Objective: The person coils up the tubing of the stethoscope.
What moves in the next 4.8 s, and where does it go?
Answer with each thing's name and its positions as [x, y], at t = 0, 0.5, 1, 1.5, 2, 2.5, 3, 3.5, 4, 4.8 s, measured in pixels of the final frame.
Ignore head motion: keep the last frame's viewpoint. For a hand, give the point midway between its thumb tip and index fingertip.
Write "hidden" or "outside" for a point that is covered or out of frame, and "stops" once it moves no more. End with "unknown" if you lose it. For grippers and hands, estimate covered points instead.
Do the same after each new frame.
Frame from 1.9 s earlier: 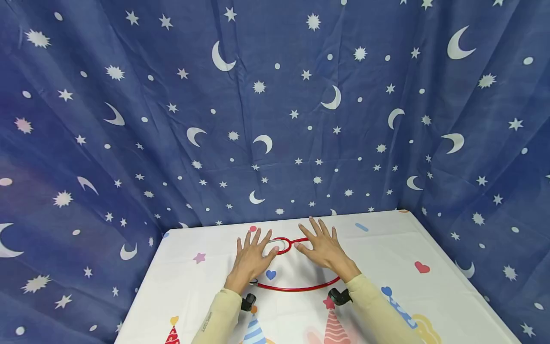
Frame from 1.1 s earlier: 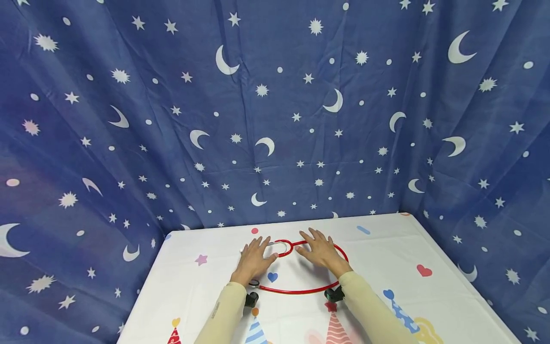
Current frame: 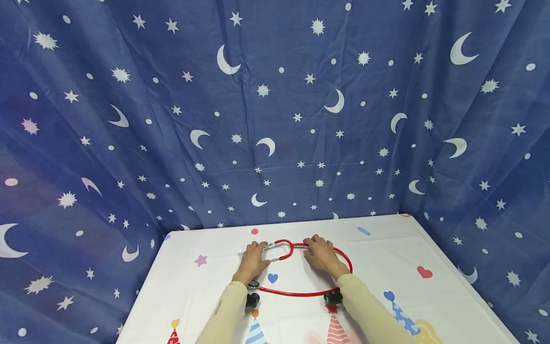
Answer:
red stethoscope: [292, 247] [293, 249] [295, 248] [298, 248] [294, 250] [294, 255] [299, 264] [305, 268] stops
left hand: [268, 252] [270, 258] [268, 261] [273, 262] [269, 263] [267, 268] [272, 276] [280, 282] [286, 286] [287, 282]
right hand: [303, 247] [305, 245] [307, 244] [311, 245] [317, 246] [322, 246] [319, 243] [308, 243] [297, 246] [292, 259]

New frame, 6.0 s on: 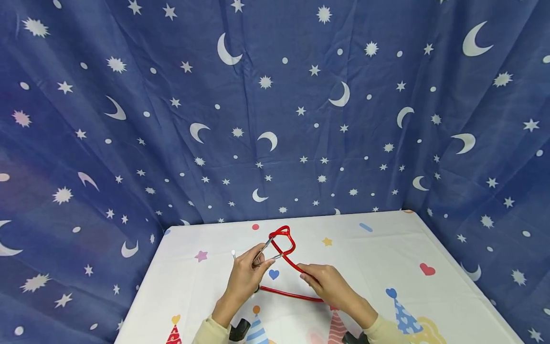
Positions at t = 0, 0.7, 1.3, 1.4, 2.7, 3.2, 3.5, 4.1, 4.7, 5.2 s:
red stethoscope: [284, 245] [280, 247] [269, 242] [272, 244] [296, 260] [301, 267] [305, 273] [305, 270] [300, 262] [282, 243]
left hand: [271, 254] [266, 254] [255, 247] [258, 248] [280, 265] [286, 271] [289, 277] [290, 276] [285, 270] [268, 254]
right hand: [297, 271] [297, 277] [303, 271] [304, 266] [301, 245] [300, 245] [302, 248] [303, 249] [302, 259] [300, 262]

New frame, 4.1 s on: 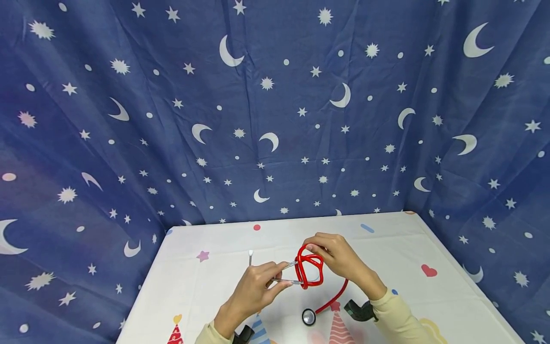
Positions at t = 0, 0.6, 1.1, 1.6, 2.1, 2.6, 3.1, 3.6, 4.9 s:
red stethoscope: [306, 270] [301, 262] [283, 243] [276, 238] [273, 238] [275, 241] [263, 235] [275, 243] [302, 270]
left hand: [291, 276] [286, 270] [269, 254] [263, 249] [261, 248] [262, 250] [252, 245] [262, 252] [287, 275]
right hand: [304, 249] [303, 259] [301, 262] [298, 273] [298, 277] [300, 276] [307, 276] [309, 265] [304, 251]

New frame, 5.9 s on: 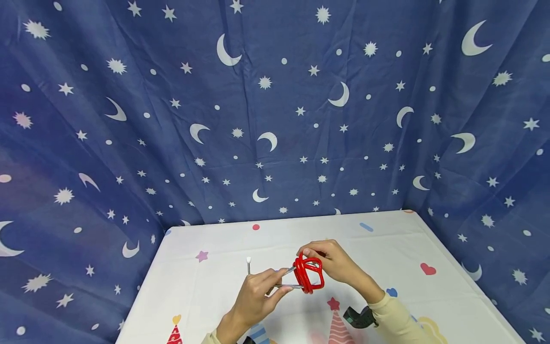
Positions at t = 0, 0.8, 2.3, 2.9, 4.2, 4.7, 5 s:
red stethoscope: [306, 273] [282, 250] [281, 252] [286, 256] [292, 257] [294, 258] [295, 260]
left hand: [290, 281] [271, 262] [269, 262] [274, 266] [280, 267] stops
right hand: [300, 255] [298, 264] [294, 282] [291, 287] [306, 281] [308, 278] [307, 274]

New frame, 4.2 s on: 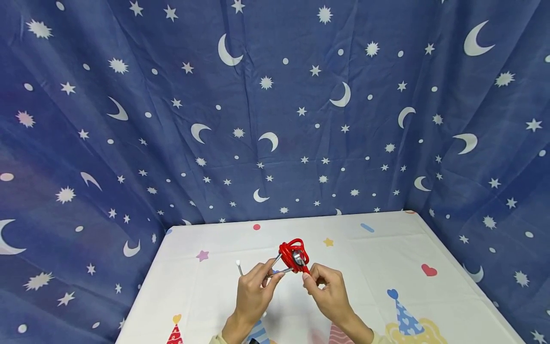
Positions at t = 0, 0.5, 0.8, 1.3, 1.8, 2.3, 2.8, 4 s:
right hand: [307, 281] [308, 278] [307, 274] [303, 267] [306, 267] [305, 269] [305, 272] [303, 252]

